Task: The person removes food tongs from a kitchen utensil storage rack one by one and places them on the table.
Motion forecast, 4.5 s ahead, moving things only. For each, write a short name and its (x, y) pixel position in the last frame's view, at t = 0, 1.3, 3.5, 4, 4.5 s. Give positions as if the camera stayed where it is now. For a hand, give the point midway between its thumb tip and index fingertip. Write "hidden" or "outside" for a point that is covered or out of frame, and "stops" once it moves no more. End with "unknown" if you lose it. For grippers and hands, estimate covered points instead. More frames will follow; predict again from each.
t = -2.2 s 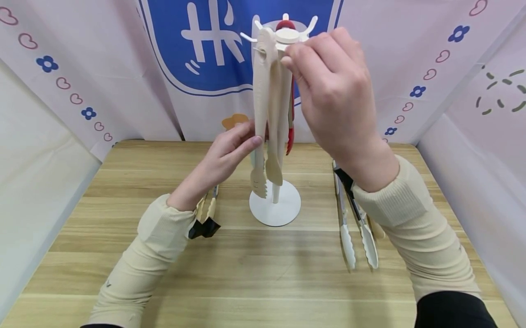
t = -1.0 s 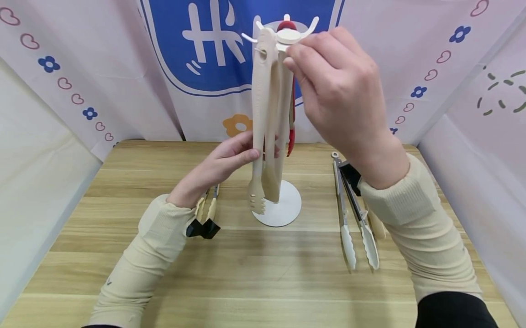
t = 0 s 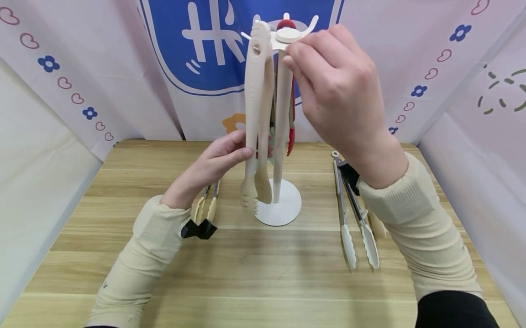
beige plastic tongs: (257, 118) (218, 109) (183, 137) (182, 149) (181, 164)
left hand: (251, 144) (219, 131) (178, 134) (177, 145) (178, 161)

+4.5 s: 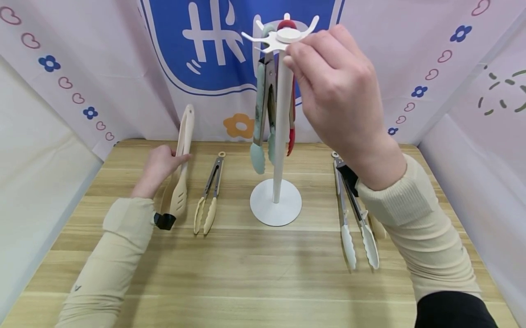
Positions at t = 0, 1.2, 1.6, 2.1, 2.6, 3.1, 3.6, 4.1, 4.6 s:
beige plastic tongs: (182, 164) (184, 183) (185, 186) (186, 189) (187, 191) (192, 160) stops
left hand: (179, 161) (180, 180) (181, 183) (183, 186) (184, 187) (186, 179) (198, 154) (215, 136) (229, 124)

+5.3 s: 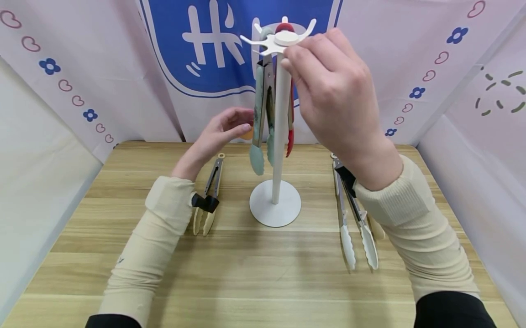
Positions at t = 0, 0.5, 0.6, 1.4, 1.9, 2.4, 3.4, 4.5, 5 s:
mint green tongs: (264, 105) (264, 106) (265, 106) (265, 105) (266, 107) (263, 107) (262, 106) (248, 109) (243, 119)
left hand: (245, 121) (253, 124) (254, 124) (260, 123) (261, 126) (259, 125) (256, 123) (244, 123) (239, 134)

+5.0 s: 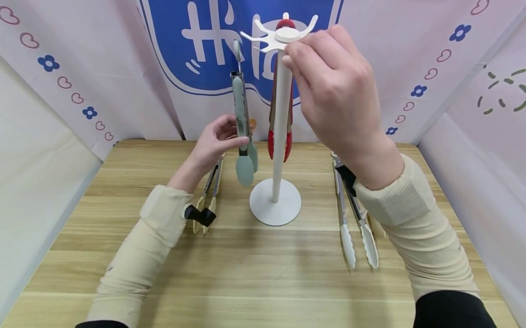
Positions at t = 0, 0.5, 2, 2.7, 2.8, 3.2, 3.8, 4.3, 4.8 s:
mint green tongs: (242, 118) (235, 126) (192, 146) (170, 144) (169, 146) (163, 151) (157, 163) (155, 175) (154, 183)
left hand: (239, 132) (230, 137) (187, 148) (165, 143) (164, 143) (157, 147) (153, 158) (154, 172) (152, 181)

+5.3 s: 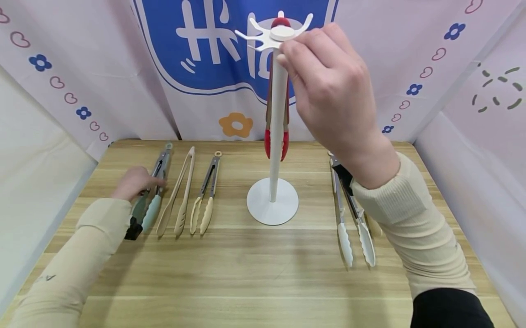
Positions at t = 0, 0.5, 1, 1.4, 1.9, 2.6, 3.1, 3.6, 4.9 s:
mint green tongs: (155, 188) (158, 189) (160, 190) (160, 192) (172, 156) stops
left hand: (153, 186) (156, 188) (157, 188) (159, 183) (186, 162) (224, 139) (240, 124) (250, 113) (264, 102)

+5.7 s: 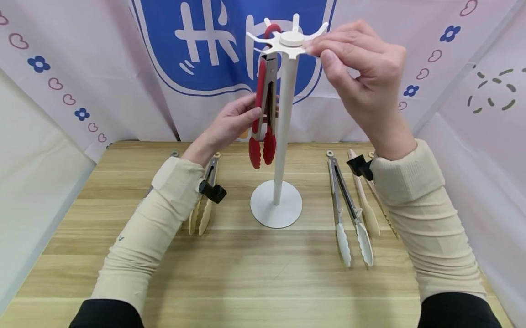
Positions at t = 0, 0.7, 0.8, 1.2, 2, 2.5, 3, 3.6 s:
red tongs: (265, 100) (263, 94) (263, 92) (255, 91) (231, 98) (210, 105) (195, 114) (173, 123)
left hand: (261, 105) (259, 98) (259, 96) (253, 95) (228, 102) (208, 106) (193, 115) (171, 122)

